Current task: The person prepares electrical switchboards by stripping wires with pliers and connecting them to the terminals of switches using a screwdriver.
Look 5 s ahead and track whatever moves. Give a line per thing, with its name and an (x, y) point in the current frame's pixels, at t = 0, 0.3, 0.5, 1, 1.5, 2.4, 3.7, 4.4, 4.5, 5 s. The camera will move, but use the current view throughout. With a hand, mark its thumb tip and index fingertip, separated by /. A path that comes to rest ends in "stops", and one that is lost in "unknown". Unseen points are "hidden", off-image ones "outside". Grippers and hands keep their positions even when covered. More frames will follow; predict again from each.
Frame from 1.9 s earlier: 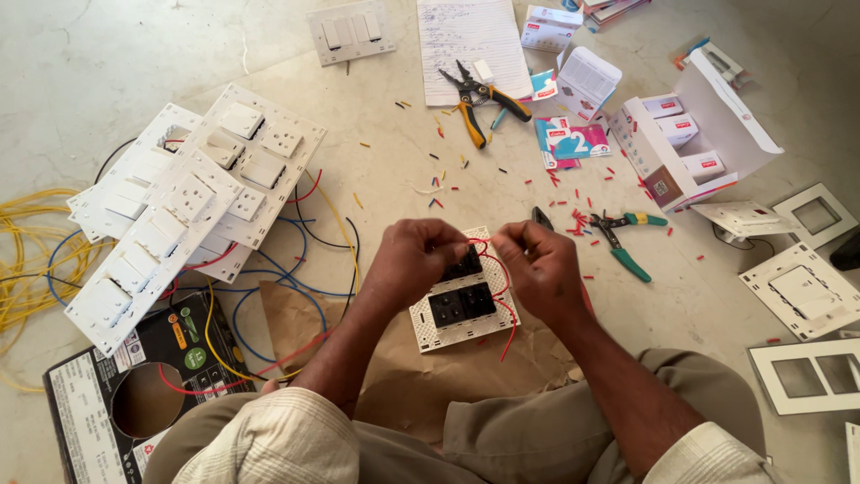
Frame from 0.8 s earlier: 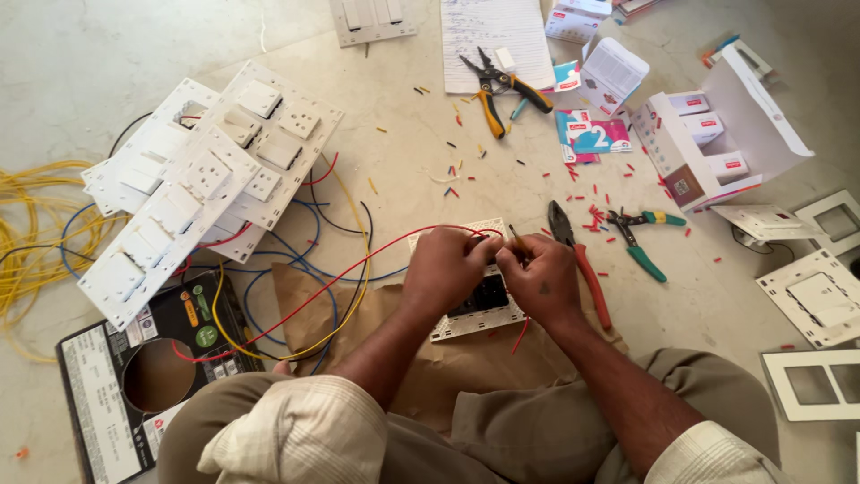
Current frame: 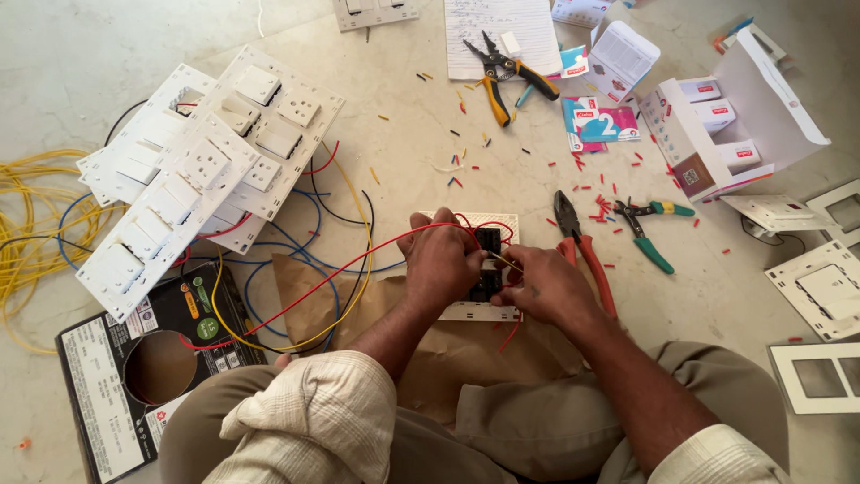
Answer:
white switchboard with black modules: (478, 272) (480, 274) (481, 273) (480, 274) (480, 276) (489, 281) (490, 277) (485, 283) stops
left hand: (482, 258)/(473, 256) (478, 263)/(476, 259) (478, 262)/(473, 260) (478, 264)/(476, 258) (480, 268)/(478, 264) (489, 276)/(487, 269) (490, 271)/(487, 266) stops
right hand: (496, 301)/(506, 272) (500, 300)/(507, 269) (500, 299)/(505, 265) (500, 299)/(506, 261) (512, 296)/(507, 258) (531, 295)/(512, 267) (515, 285)/(511, 265) (496, 275)/(514, 270) (505, 270)/(502, 260) (509, 283)/(516, 270)

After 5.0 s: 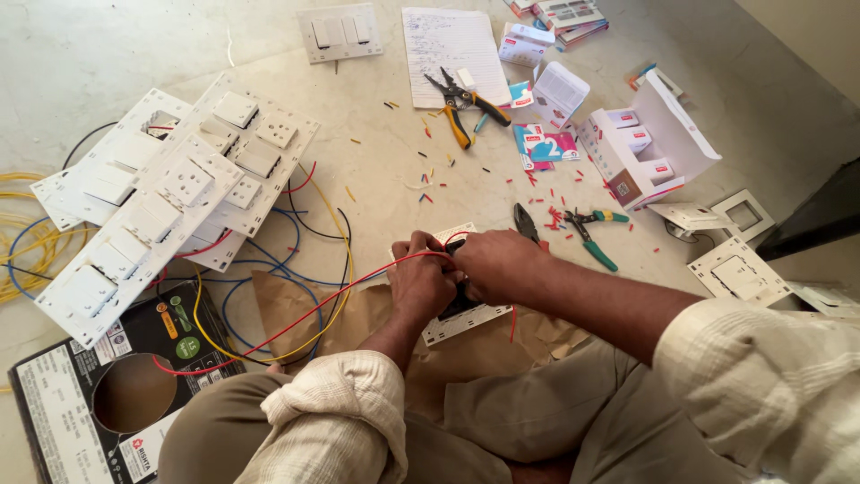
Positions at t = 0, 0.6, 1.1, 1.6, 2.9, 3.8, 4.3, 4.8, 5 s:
white switchboard with black modules: (458, 296) (461, 295) (458, 291) (459, 288) (462, 281) (459, 282) (457, 281) (456, 266) (456, 265)
left hand: (459, 280)/(452, 274) (459, 280)/(455, 276) (460, 279)/(456, 275) (454, 277)/(453, 273) (465, 308)/(463, 278) (468, 310)/(463, 277) (467, 309)/(459, 277) (466, 307)/(455, 254) (464, 321)/(440, 268)
right hand: (478, 288)/(483, 278) (482, 280)/(475, 271) (477, 285)/(486, 274) (471, 281)/(490, 270) (486, 278)/(501, 273) (497, 283)/(510, 279) (486, 285)/(486, 283) (512, 277)/(520, 266) (507, 274)/(517, 262)

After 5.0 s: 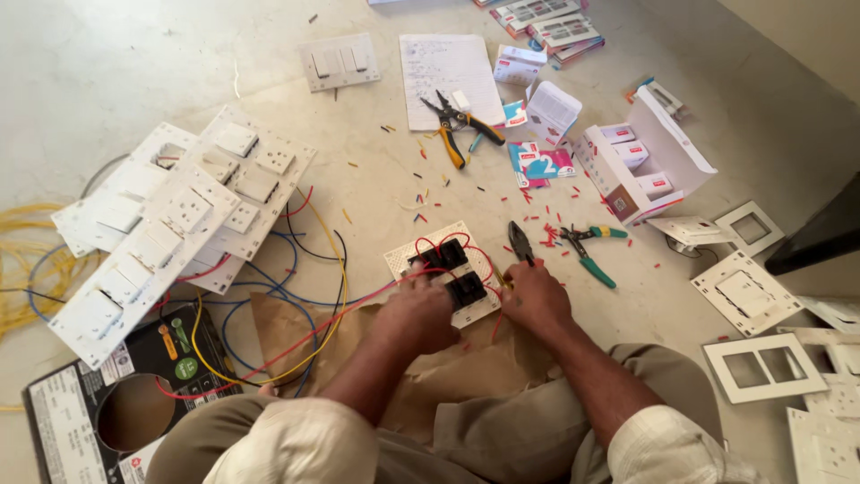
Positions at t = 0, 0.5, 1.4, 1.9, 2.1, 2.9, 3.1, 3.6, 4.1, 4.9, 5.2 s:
yellow screwdriver: (499, 277) (520, 293) stops
red-handled pliers: (523, 250) (524, 266) (489, 309) (476, 305) (479, 305) (479, 308) (477, 342) (546, 274) (510, 281) stops
long red wire: (312, 333) (251, 390) (310, 367) (319, 360) (324, 358) (306, 372) (206, 406) (367, 345) stops
short red wire piece: hidden hidden hidden hidden hidden hidden (408, 275) (461, 254) (452, 251) (450, 269) (450, 263)
left hand: (458, 340)/(433, 288) (395, 295)/(390, 300) (419, 275)/(421, 261) (430, 287)/(425, 269) (428, 288)/(426, 292) (408, 285)/(406, 292) (383, 298)/(379, 300) (461, 267)/(465, 262) (455, 255)/(458, 265) (460, 269)/(463, 280) (456, 266)/(463, 276)
right hand: (502, 293)/(512, 280) (509, 296)/(534, 281) (488, 347)/(492, 348) (487, 339)/(481, 336) (478, 337)/(482, 339) (455, 339)/(480, 353) (459, 354)/(458, 376) (516, 292)/(505, 294) (508, 321)/(502, 322) (497, 316)/(500, 322) (491, 316)/(481, 307)

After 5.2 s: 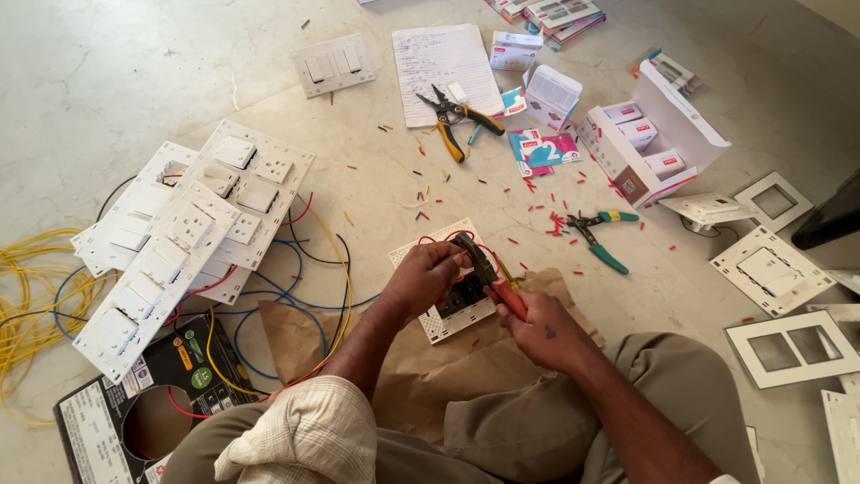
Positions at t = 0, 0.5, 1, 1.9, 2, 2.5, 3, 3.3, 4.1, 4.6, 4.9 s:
white switchboard with black modules: (454, 286) (452, 289) (451, 315) (448, 276) (448, 277) (447, 288) (451, 269) (467, 289) (462, 299) stops
yellow screwdriver: (515, 282) (515, 282) (515, 282) (515, 282) (515, 282) (516, 278) (527, 250) (556, 227) (525, 246) (506, 257) (476, 267)
red-handled pliers: (494, 280) (495, 277) (505, 275) (522, 275) (514, 285) (505, 342) stops
short red wire piece: (457, 255) (459, 250) (467, 263) (429, 214) (424, 209) (457, 219) (447, 238) (467, 237) (485, 259) (484, 263) (472, 256)
left hand: (460, 258)/(469, 268) (462, 259)/(472, 266) (494, 279)/(466, 279) (441, 219)/(439, 239) (429, 217)/(439, 228) (461, 232)/(471, 231) (447, 206)/(452, 201) (475, 233)/(479, 228) (475, 256)/(481, 251) (475, 265)/(478, 258) (468, 258)/(466, 257)
right hand: (499, 309)/(490, 300) (495, 305)/(495, 303) (525, 302)/(524, 311) (530, 302)/(542, 302) (518, 314)/(536, 310) (512, 298)/(527, 289) (523, 276)/(536, 258) (532, 247)/(539, 242) (502, 266)/(506, 233) (484, 265)/(492, 275) (485, 273)/(477, 258)

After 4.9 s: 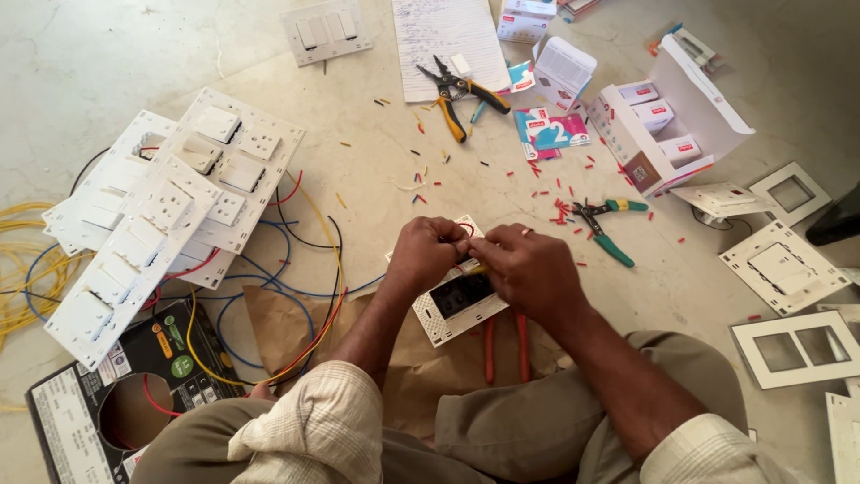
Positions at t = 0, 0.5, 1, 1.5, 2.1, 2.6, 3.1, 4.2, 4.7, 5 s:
white switchboard with black modules: (456, 288) (456, 288) (456, 288) (456, 288) (456, 288) (456, 288) (455, 278) (436, 230) (440, 227) (447, 226)
yellow screwdriver: (480, 269) (491, 260) (502, 251) (505, 243) (511, 236) (502, 245) (509, 236) (500, 264) (501, 263) (494, 268)
short red wire piece: (469, 242) (470, 241) (473, 239) (467, 246) (469, 243) (467, 245) (454, 245) (497, 198) stops
left hand: (465, 244)/(462, 243) (460, 244)/(457, 242) (462, 242)/(460, 238) (463, 244)/(462, 241) (463, 244)/(462, 243) (466, 246)/(465, 242) (429, 251)/(368, 260) (433, 226)/(419, 215) (437, 228)/(422, 215) (446, 231)/(428, 215)
right hand: (483, 262)/(475, 246) (477, 264)/(478, 236) (484, 266)/(493, 234) (482, 254)/(477, 259) (484, 250)/(477, 254) (478, 249)/(483, 248) (480, 247)/(478, 251) (489, 272)/(489, 259) stops

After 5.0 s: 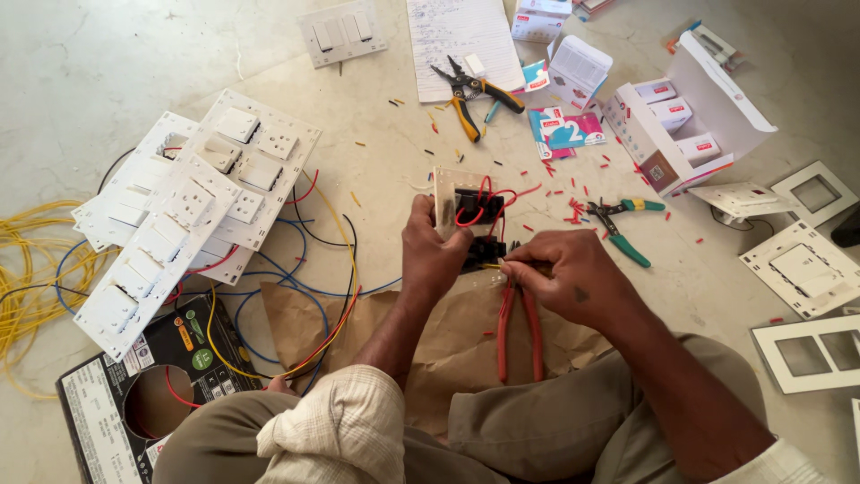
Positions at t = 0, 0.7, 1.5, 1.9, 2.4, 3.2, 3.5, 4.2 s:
yellow screwdriver: (513, 266) (526, 270) (512, 268) (528, 265) (531, 265) hidden hidden hidden
short red wire piece: (517, 195) (517, 195) (517, 195) (517, 195) (517, 195) (544, 234) (501, 232) (489, 247)
right hand: (510, 268)/(511, 259) (509, 284)/(515, 258) (517, 260)/(524, 277) (515, 273)/(519, 264) (521, 270)/(521, 260) (554, 201)/(552, 188) (514, 233)/(491, 218) (500, 251)/(493, 241)

